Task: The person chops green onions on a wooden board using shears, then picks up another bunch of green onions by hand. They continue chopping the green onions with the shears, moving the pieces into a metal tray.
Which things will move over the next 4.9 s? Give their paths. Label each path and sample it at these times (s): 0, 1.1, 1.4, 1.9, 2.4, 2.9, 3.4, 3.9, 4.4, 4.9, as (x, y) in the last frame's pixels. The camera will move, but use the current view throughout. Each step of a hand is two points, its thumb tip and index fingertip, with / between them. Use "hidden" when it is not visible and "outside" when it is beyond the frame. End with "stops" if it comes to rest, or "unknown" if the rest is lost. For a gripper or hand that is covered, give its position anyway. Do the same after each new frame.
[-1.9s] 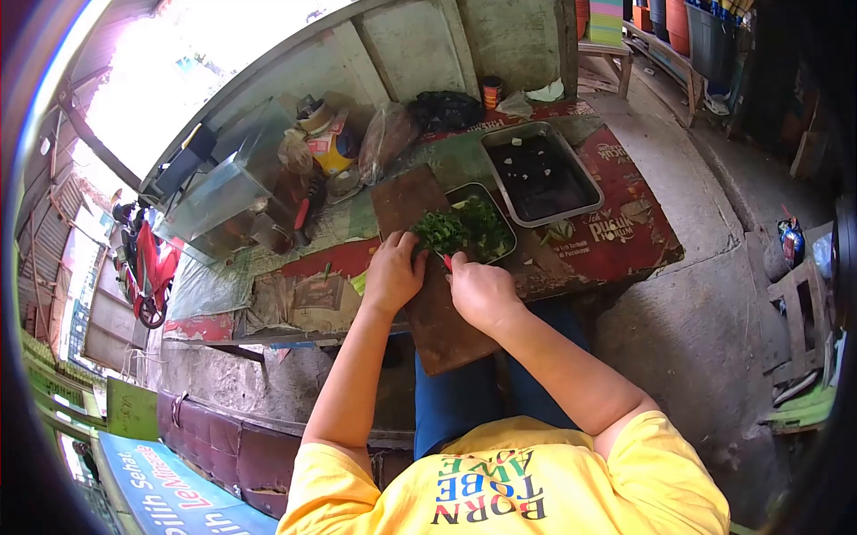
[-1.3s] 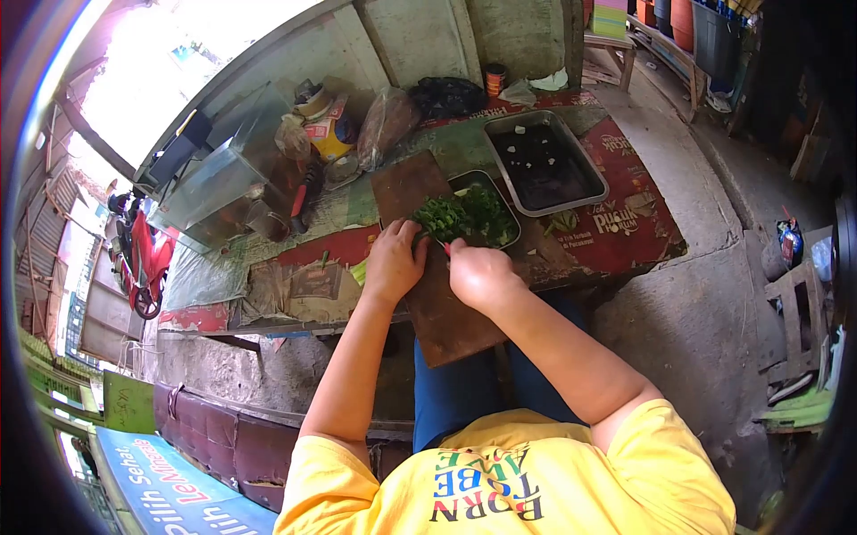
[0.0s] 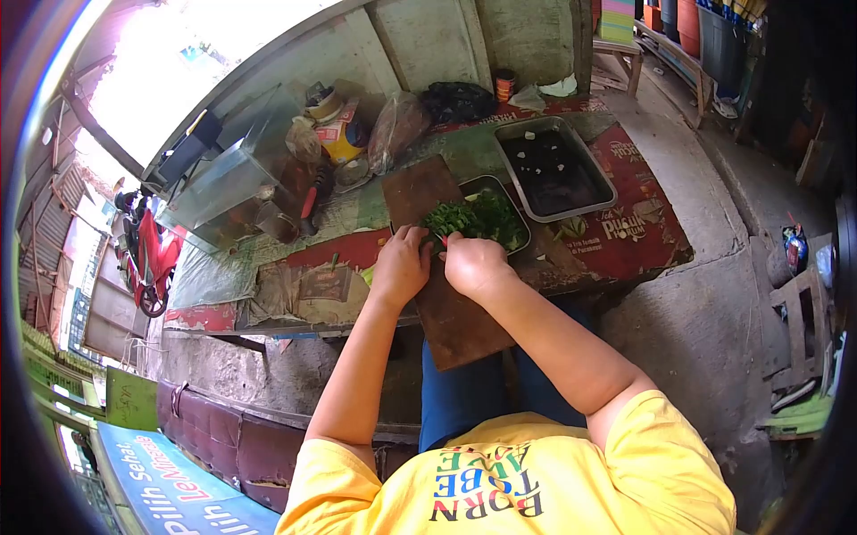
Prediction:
red-handled knife: (442, 239) (449, 251) (444, 245) (440, 241) (474, 272) (445, 249) (470, 281) (455, 260) (442, 248) (437, 244)
right hand: (443, 254)/(460, 249) (455, 270)/(468, 261) (456, 266)/(463, 253) (453, 258)/(458, 246) (486, 296)/(497, 287) (452, 267)/(465, 259) (480, 301)/(493, 294) (460, 281)/(475, 271) (458, 269)/(463, 257) (451, 263)/(457, 251)

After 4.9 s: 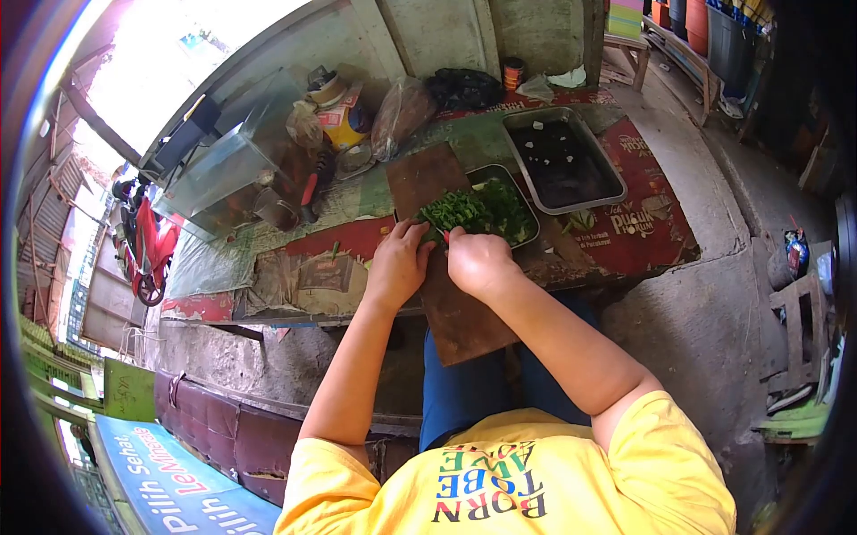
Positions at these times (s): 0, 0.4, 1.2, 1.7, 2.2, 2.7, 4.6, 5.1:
red-handled knife: (443, 234) (476, 271) (457, 245) (449, 242) (468, 262) (493, 268) (490, 249) (523, 230)
bunch of green onions: (418, 235) (418, 239) (419, 236) (418, 237) (419, 238) (424, 247) hidden (421, 255)
right hand: (457, 254)/(463, 241) (483, 293)/(498, 282) (464, 266)/(478, 256) (459, 260)/(470, 252) (479, 283)/(490, 273) (497, 290)/(515, 282) (490, 257)/(511, 256) (517, 242)/(539, 243)

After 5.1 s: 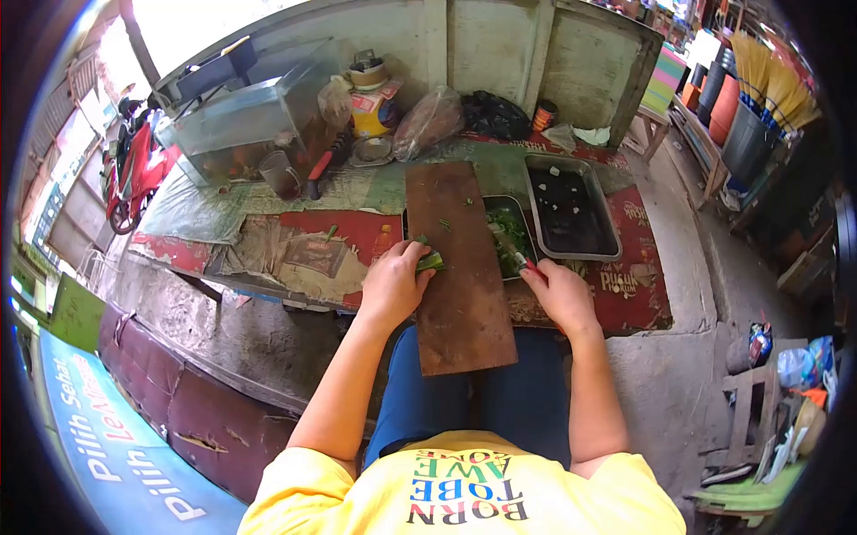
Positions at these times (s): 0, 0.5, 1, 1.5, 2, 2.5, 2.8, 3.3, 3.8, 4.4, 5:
red-handled knife: (528, 265) (496, 245) (502, 233) (507, 243) (517, 249) (503, 260) (491, 246) (513, 277) (500, 262) (493, 258) (499, 267)
bunch of green onions: (427, 262) (426, 262) (428, 262) (466, 242) (476, 237) (472, 238) stops
left hand: (429, 271)/(423, 249) (429, 271)/(424, 250) (430, 272)/(425, 251) (466, 253)/(463, 226) (477, 245)/(475, 218) (473, 245)/(469, 222) stops
right hand: (521, 274)/(538, 280) (495, 256)/(514, 263) (502, 244)/(516, 256) (508, 250)/(517, 257) (517, 264)/(529, 266) (501, 277)/(513, 276) (490, 261)/(500, 261) (511, 292)/(524, 291) (499, 279)/(510, 278) (491, 275)/(503, 273) (497, 284)/(510, 283)

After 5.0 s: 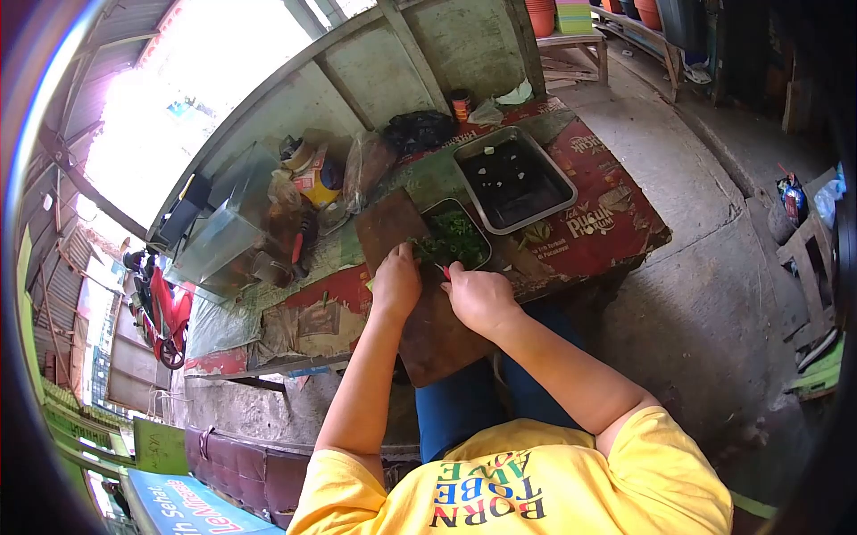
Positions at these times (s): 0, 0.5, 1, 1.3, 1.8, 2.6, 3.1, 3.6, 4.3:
red-handled knife: (443, 270) (431, 256) (460, 281) (442, 270) (429, 260) (458, 280) (437, 271) (436, 269) (452, 282)
right hand: (445, 286)/(462, 279) (430, 270)/(447, 264) (460, 297)/(477, 290) (444, 285)/(461, 277) (429, 274)/(445, 267) (462, 298)/(477, 289) (441, 287)/(455, 279) (442, 285)/(456, 276) (453, 297)/(470, 287)

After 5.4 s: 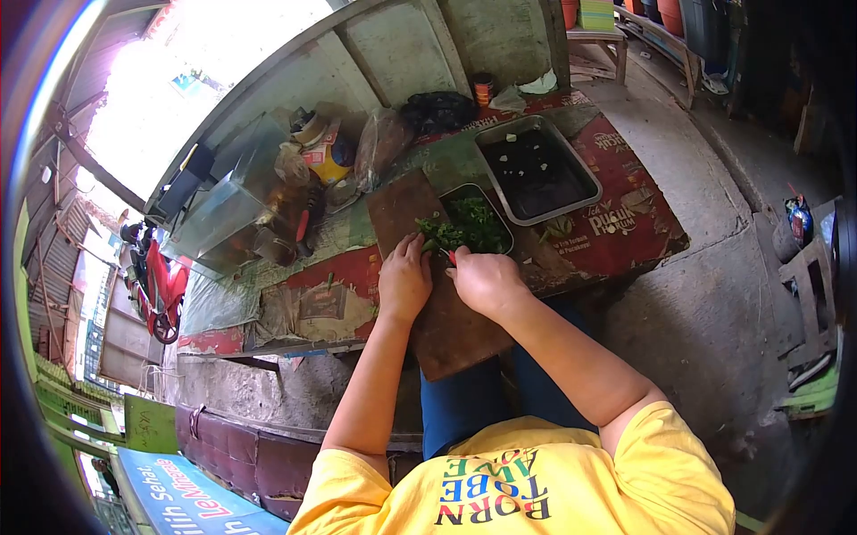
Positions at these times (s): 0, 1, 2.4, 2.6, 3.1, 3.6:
red-handled knife: (450, 255) (456, 264) (456, 264) (452, 262) (438, 250) (470, 279)
right hand: (452, 272)/(468, 263) (455, 280)/(474, 273) (457, 281)/(477, 274) (454, 281)/(472, 271) (445, 265)/(456, 257) (477, 296)/(489, 286)

